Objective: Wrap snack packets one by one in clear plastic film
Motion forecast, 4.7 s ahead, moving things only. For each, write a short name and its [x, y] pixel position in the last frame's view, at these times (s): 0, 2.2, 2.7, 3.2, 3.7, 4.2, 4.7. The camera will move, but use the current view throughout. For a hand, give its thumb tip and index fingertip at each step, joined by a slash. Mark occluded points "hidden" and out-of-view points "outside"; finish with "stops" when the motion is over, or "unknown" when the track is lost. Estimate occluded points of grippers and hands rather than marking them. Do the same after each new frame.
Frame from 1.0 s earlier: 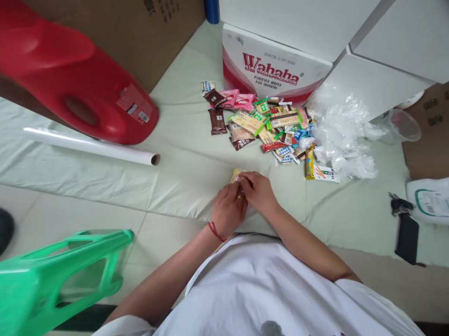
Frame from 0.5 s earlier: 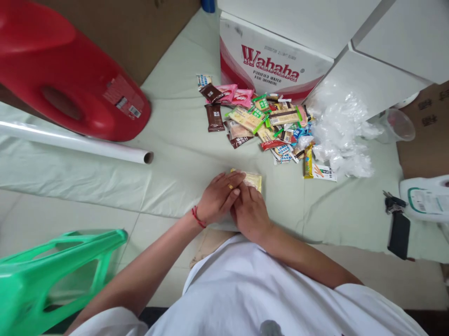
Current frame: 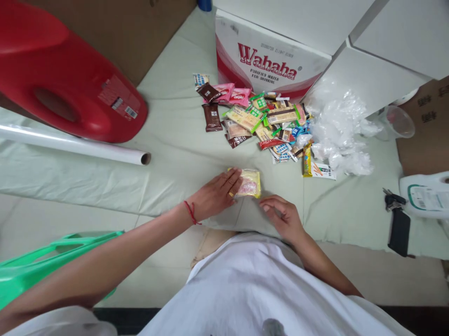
yellow snack packet in clear film: [246, 183] hidden [392, 131] stops
yellow-orange snack bar: [307, 160] [307, 160] [307, 160] [307, 160] [300, 162] [298, 195] [298, 195]
white biscuit stick packet: [323, 170] [323, 170] [323, 170] [311, 180] [329, 179] [320, 182] [320, 182]
clear plastic film sheet: hidden hidden hidden hidden hidden [315, 152] [290, 187]
left hand: [234, 196]/[244, 181] [237, 192]/[237, 192] [237, 190]/[238, 191] [230, 191]/[235, 187] [230, 193]/[236, 190] [229, 194]/[236, 193] [290, 190]/[284, 191]

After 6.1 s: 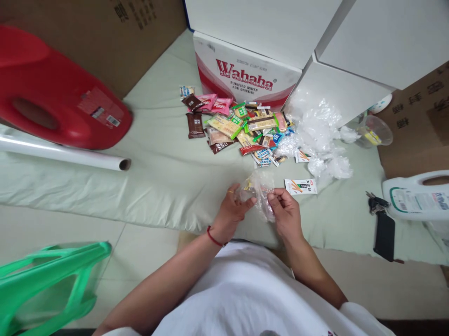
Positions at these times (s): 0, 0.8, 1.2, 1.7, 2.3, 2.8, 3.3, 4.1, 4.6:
clear plastic film sheet: [258, 191] [258, 199] [249, 209] [237, 214] [233, 214] [215, 199] [212, 203] [218, 194] [222, 197]
left hand: [258, 196]/[246, 188] [236, 193]/[232, 204] [215, 199]/[207, 205] [221, 209]/[212, 205] [215, 187]/[213, 196] [190, 164]/[188, 172] [190, 186]/[183, 180] [230, 187]/[235, 173] [206, 177]/[211, 163]
right hand: [269, 194]/[267, 197] [278, 191]/[277, 194] [295, 197]/[295, 197] [228, 195]/[224, 194] [227, 197]/[224, 196] [224, 236]/[220, 237] [218, 245]/[214, 243] [208, 228]/[209, 226] [244, 165]/[248, 164]

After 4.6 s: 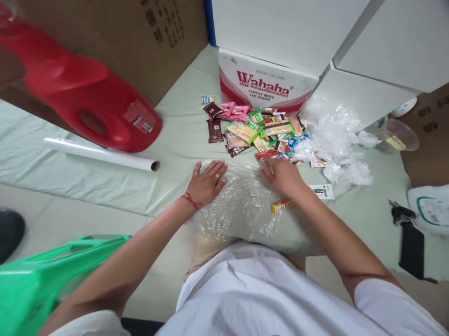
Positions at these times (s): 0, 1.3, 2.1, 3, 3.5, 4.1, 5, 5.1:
clear plastic film sheet: [239, 199] [236, 205] [234, 202] [236, 197] [236, 187] [235, 187] [234, 195] [234, 195]
green-edged cracker packet: [242, 132] [249, 170] [234, 194] [236, 195] [236, 195] [239, 196] [235, 195] [234, 195]
left hand: [224, 180]/[229, 166] [224, 176]/[231, 165] [215, 174]/[224, 161] [198, 222]/[209, 218] [201, 179]/[201, 176] [234, 198]/[240, 189] [201, 191]/[196, 184] [197, 189]/[197, 189]
right hand: [260, 169]/[264, 168] [251, 180]/[257, 174] [237, 207]/[235, 182] [267, 228]/[261, 229] [269, 184]/[268, 186] [239, 164]/[242, 158] unknown

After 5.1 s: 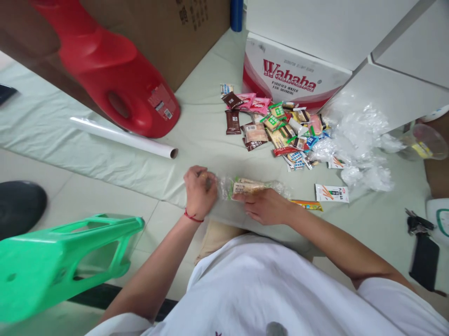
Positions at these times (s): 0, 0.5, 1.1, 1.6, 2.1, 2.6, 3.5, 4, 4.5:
clear plastic film sheet: [249, 189] [251, 189] [257, 189] [259, 189] [254, 183] [255, 183] [253, 184] [259, 173] [282, 177]
green-edged cracker packet: [248, 189] [248, 188] [253, 189] [255, 188] [254, 183] [255, 184] [253, 184] [259, 173] [282, 177]
left hand: [214, 179]/[213, 179] [230, 180]/[227, 181] [251, 200]/[254, 186] [251, 200]/[258, 187] [238, 202]/[248, 191] [251, 202]/[260, 189] [248, 191]/[256, 179] [252, 175]/[258, 176] [282, 188]/[279, 187]
right hand: [248, 212]/[248, 211] [248, 209]/[251, 211] [296, 153]/[290, 163] [282, 190]/[286, 194] [248, 188]/[243, 180] [248, 213]/[243, 198] [256, 190]/[249, 170] [282, 182]/[267, 173] [290, 191]/[279, 182]

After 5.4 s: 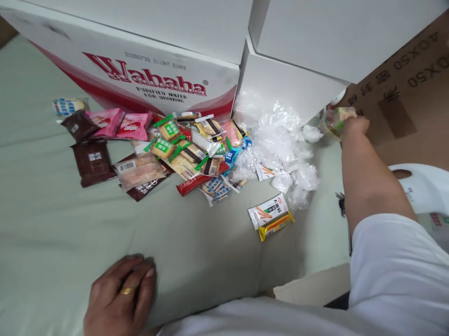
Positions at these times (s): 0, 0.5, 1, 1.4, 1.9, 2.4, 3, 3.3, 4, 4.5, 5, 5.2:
clear plastic film sheet: [302, 156] [341, 129] stops
green-edged cracker packet: [302, 156] [341, 129] stops
clear plastic film sheet: [300, 194] [300, 194] [284, 209] [210, 248] [208, 253] [224, 258] [220, 272] [215, 269] [210, 254] [202, 245] [198, 240] [197, 241]
left hand: [152, 273]/[156, 263] [149, 272]/[153, 264] [181, 279]/[187, 269] [181, 276]/[175, 268] [171, 267]/[174, 273] [168, 264]/[166, 267] [206, 311]/[210, 281] [178, 291]/[185, 265] [146, 292]/[147, 259] [134, 279]/[133, 267] [138, 270]/[132, 266] [137, 262]/[132, 260]

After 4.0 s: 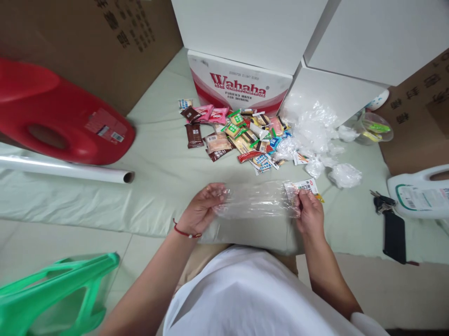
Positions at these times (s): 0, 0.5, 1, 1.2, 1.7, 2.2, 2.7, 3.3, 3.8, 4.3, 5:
clear plastic film sheet: [256, 200] [251, 194] [247, 190] [247, 191] [238, 201] [227, 201] [233, 204] [246, 201] [249, 200] [243, 204] [243, 207]
left hand: [227, 198]/[223, 187] [220, 191]/[213, 192] [222, 188]/[213, 191] [221, 184]/[213, 188] [229, 214]/[224, 209] [194, 241]/[193, 232] [224, 191]/[232, 193] [239, 200]/[236, 181] [239, 215]/[237, 188] [223, 196]/[224, 179] [219, 197]/[225, 182]
right hand: [299, 189]/[299, 197] [296, 188]/[301, 180] [247, 205]/[239, 199] [245, 209]/[241, 206] [260, 192]/[259, 194] [250, 166]/[250, 168] [228, 163]/[228, 165] [278, 234]/[274, 233] [271, 178]/[270, 179] [280, 181]/[285, 172] [250, 153]/[249, 156]

